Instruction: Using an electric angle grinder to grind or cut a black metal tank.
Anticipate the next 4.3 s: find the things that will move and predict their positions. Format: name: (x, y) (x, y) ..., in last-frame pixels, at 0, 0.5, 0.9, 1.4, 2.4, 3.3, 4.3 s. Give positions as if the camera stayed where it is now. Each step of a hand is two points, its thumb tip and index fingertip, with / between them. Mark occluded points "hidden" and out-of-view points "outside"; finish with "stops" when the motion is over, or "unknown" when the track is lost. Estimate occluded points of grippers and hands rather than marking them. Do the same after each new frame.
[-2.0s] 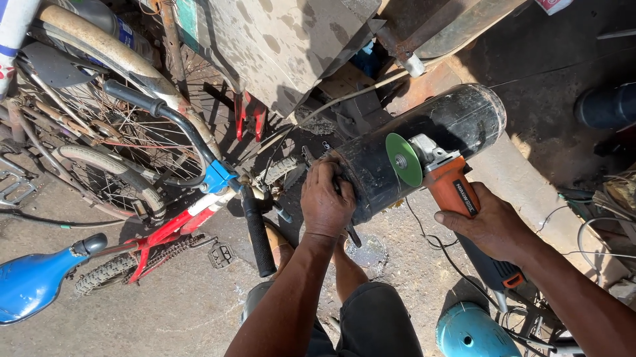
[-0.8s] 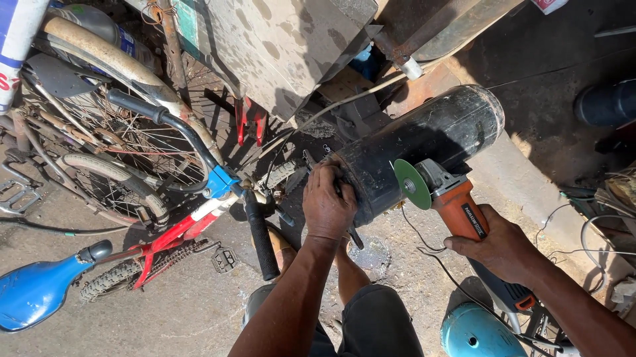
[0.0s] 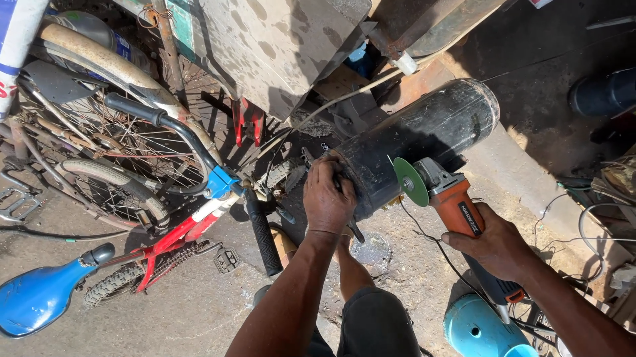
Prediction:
orange angle grinder with green disc: (456, 210) (489, 233) (481, 225) (468, 223) (458, 218) (452, 190) (458, 203)
left hand: (341, 180)/(340, 168) (338, 173)/(337, 158) (331, 172)/(328, 156) (332, 169)/(327, 161) (333, 169)/(326, 160) (334, 169)/(336, 163) (333, 171)/(336, 164)
right hand: (448, 236)/(456, 218) (490, 261)/(477, 235) (484, 254)/(471, 231) (477, 242)/(460, 215) (468, 233)/(452, 216) (455, 209)/(451, 191) (459, 222)/(456, 202)

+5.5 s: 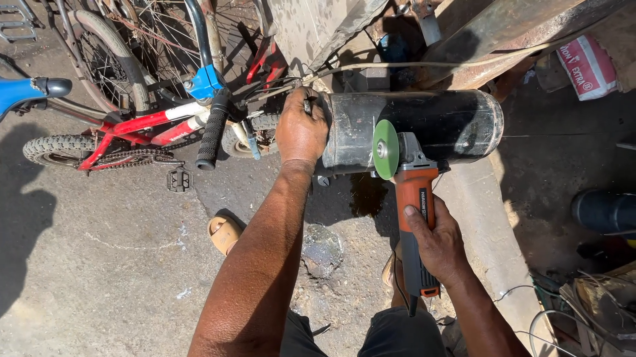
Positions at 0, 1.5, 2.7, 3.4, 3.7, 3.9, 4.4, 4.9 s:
orange angle grinder with green disc: (414, 194) (413, 191) (412, 200) (413, 194) (413, 196) (413, 199) (411, 205) (409, 208)
left hand: (311, 104)/(318, 100) (311, 103)/(317, 98) (311, 103)/(317, 98) (309, 102)/(316, 98) (314, 103)/(317, 95) (318, 118)/(290, 93) (434, 298)/(396, 230) (431, 295)/(397, 235)
right hand: (406, 208)/(414, 196) (406, 208)/(415, 196) (405, 213)/(415, 201) (405, 211)/(415, 198) (406, 212)/(414, 199) (405, 216)/(414, 202) (407, 219)/(407, 211) (393, 244)/(409, 216)

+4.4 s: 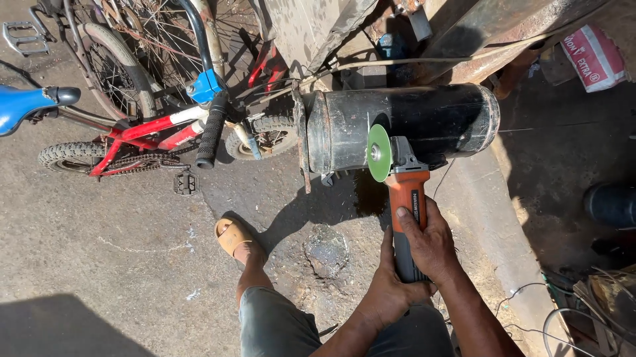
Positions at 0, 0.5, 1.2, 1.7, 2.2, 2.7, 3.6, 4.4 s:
orange angle grinder with green disc: (406, 197) (405, 201) (410, 180) (408, 185) (408, 187) (408, 190) (407, 195) (407, 196)
left hand: (431, 288)/(393, 223) (427, 286)/(395, 229) (436, 268)/(400, 208) (437, 272)/(399, 213) (434, 274)/(395, 216) (433, 276)/(399, 219) (434, 280)/(395, 222) (432, 281)/(396, 223)
right hand: (402, 212)/(403, 204) (389, 236)/(405, 209) (395, 215)/(407, 193) (394, 219)/(408, 197) (394, 220)/(407, 201) (392, 223)/(407, 203) stops

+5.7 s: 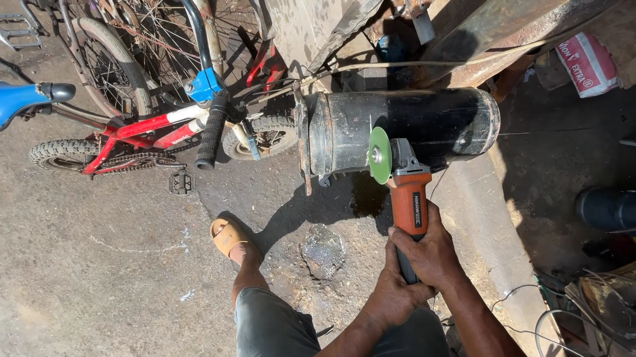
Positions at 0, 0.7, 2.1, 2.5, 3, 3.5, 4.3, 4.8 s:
left hand: (434, 285)/(401, 226) (430, 288)/(392, 227) (432, 278)/(394, 218) (429, 293)/(390, 234) (428, 291)/(398, 233) (430, 286)/(399, 226) (428, 281)/(395, 219) (427, 289)/(392, 230)

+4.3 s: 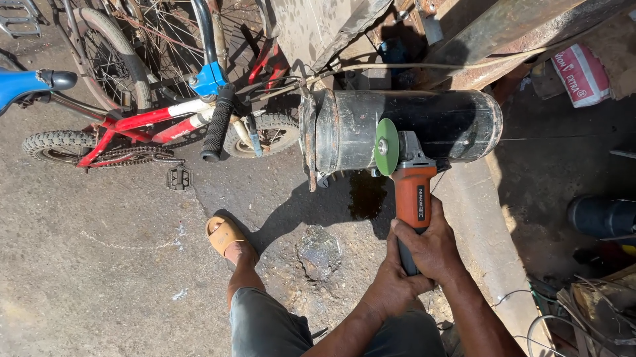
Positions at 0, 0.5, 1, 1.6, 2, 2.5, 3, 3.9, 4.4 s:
orange angle grinder with green disc: (412, 192) (410, 204) (406, 213) (402, 219) (404, 217) (412, 192) (409, 201) (407, 209) (401, 222)
left hand: (433, 279)/(399, 218) (431, 288)/(395, 229) (429, 296)/(400, 237) (425, 297)/(393, 242) (426, 297)/(395, 240) (434, 277)/(398, 217) (431, 284)/(396, 227) (427, 295)/(396, 233) (422, 300)/(390, 246)
right hand: (396, 224)/(412, 204) (394, 234)/(410, 211) (392, 242)/(406, 222) (388, 247)/(401, 227) (390, 245)/(402, 228) (396, 223)/(411, 203) (394, 232)/(409, 211) (391, 238)/(406, 220) (386, 248)/(400, 231)

